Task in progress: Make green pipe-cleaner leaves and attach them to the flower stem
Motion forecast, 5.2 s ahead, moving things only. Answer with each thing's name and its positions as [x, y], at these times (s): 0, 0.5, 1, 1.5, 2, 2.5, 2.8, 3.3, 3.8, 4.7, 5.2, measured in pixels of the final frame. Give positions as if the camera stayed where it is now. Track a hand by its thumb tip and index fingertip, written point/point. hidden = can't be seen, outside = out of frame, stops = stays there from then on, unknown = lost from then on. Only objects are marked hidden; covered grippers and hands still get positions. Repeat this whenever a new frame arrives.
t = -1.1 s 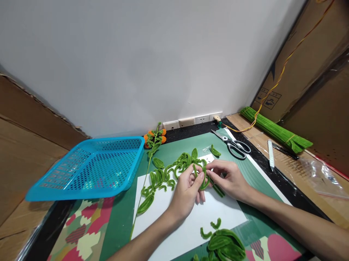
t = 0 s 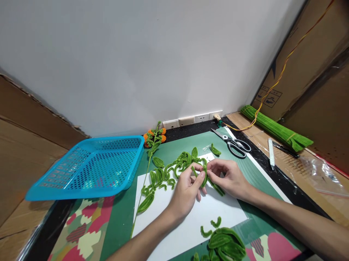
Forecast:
green pipe-cleaner leaf: [202, 175] [202, 175] [203, 176] [203, 176] [204, 176] [203, 176] [202, 175] [201, 174] [202, 174] [205, 173] [203, 166]
left hand: [206, 170]/[205, 173] [207, 171]/[206, 174] [211, 176]/[207, 178] [211, 176]/[208, 178] [210, 174]/[205, 175] [209, 171]/[205, 172] [207, 170]/[202, 170] [207, 170]/[202, 170] [207, 170]/[201, 169] [214, 178]/[203, 172] [207, 169]/[203, 175]
right hand: [206, 172]/[206, 174] [205, 172]/[204, 171] [205, 175]/[211, 177] [208, 175]/[207, 176] [206, 171]/[205, 168] [207, 174]/[203, 165] [207, 177]/[203, 162] [205, 174]/[202, 163] [205, 174]/[206, 169] [208, 166]/[211, 169] [206, 174]/[208, 171]

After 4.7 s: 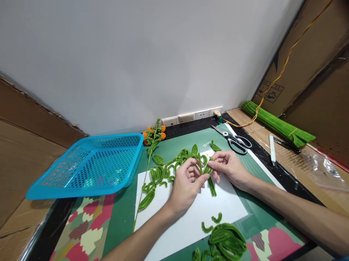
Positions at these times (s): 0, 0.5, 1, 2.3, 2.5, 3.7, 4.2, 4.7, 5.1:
left hand: [214, 174]/[203, 168] [207, 166]/[203, 171] [212, 172]/[207, 183] [216, 173]/[212, 179] [216, 173]/[212, 180] [215, 174]/[207, 184] [211, 171]/[207, 184] [210, 170]/[207, 181] [207, 165]/[208, 172]
right hand: [208, 163]/[211, 166] [207, 171]/[208, 168] [210, 173]/[217, 172] [209, 161]/[218, 174] [208, 162]/[214, 172] [215, 164]/[208, 167] [214, 162]/[210, 164] [209, 164]/[211, 168] [208, 164]/[211, 166]

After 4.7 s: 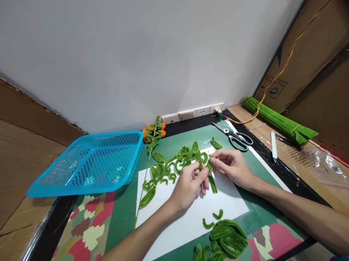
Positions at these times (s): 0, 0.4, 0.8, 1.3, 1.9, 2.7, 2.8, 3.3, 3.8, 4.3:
green pipe-cleaner leaf: [207, 167] [208, 167] [214, 173] [214, 177] [208, 172] [209, 174] [208, 174] [207, 174] [205, 171] [202, 170]
left hand: [210, 167]/[207, 178] [207, 162]/[208, 169] [216, 172]/[214, 184] [218, 175]/[218, 183] [211, 168]/[210, 180] [211, 168]/[210, 180] [211, 168]/[209, 180] [210, 167]/[209, 178] [215, 170]/[212, 177] [210, 167]/[208, 172]
right hand: [209, 161]/[212, 165] [208, 161]/[211, 163] [212, 157]/[206, 153] [210, 165]/[209, 163] [211, 162]/[208, 161] [213, 166]/[213, 170] [214, 166]/[213, 170] [214, 166]/[215, 171] [216, 168]/[220, 175] [212, 169]/[213, 173]

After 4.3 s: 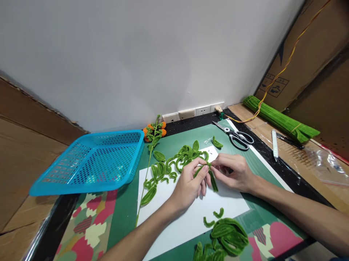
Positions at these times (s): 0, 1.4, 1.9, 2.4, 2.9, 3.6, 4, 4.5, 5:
green pipe-cleaner leaf: [202, 169] [199, 169] [199, 170] [198, 172] [196, 169] [196, 169] [194, 170] [195, 172] [196, 174]
left hand: [211, 166]/[209, 171] [209, 165]/[205, 174] [210, 167]/[206, 176] [212, 172]/[207, 178] [208, 167]/[204, 175] [208, 165]/[206, 170] [207, 167]/[208, 173] [209, 170]/[212, 178] [210, 172]/[214, 181]
right hand: [213, 167]/[213, 171] [214, 165]/[209, 164] [212, 168]/[210, 170] [215, 171]/[209, 175] [211, 169]/[208, 173] [212, 169]/[210, 173] [211, 170]/[204, 166] [212, 174]/[209, 170] [208, 174]/[209, 175]

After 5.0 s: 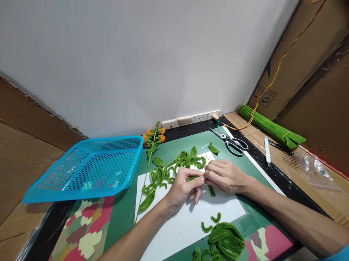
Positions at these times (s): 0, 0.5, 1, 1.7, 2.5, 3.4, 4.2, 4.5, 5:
green pipe-cleaner leaf: [195, 178] [198, 178] [196, 176] [194, 176] [199, 173] [199, 172] [196, 174] [202, 172] [198, 174]
left hand: [208, 177]/[212, 185] [212, 180]/[210, 190] [210, 178]/[209, 187] [208, 172]/[206, 186] [204, 174]/[207, 177] [206, 177]/[207, 180] [209, 171]/[207, 174] [204, 175]/[207, 177] [205, 168]/[204, 177]
right hand: [206, 179]/[208, 180] [212, 179]/[212, 186] [211, 176]/[213, 184] [204, 170]/[210, 178] [204, 165]/[213, 174] [203, 169]/[212, 177] [207, 168]/[210, 177] [203, 170]/[210, 177] [207, 160]/[213, 172]

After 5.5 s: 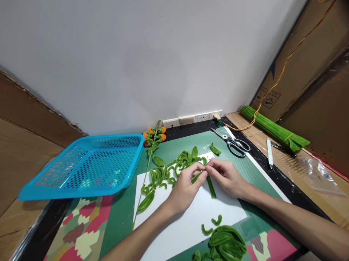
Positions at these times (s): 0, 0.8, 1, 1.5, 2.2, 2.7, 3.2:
left hand: [208, 171]/[208, 176] [205, 172]/[204, 178] [204, 175]/[202, 181] [203, 173]/[205, 178] [202, 173]/[205, 176] [203, 174]/[204, 178] [205, 176]/[206, 179]
right hand: [205, 167]/[209, 176] [203, 169]/[211, 179] [201, 171]/[209, 181] [204, 169]/[209, 179] [204, 171]/[208, 180] [205, 174]/[204, 179] [207, 174]/[213, 183]

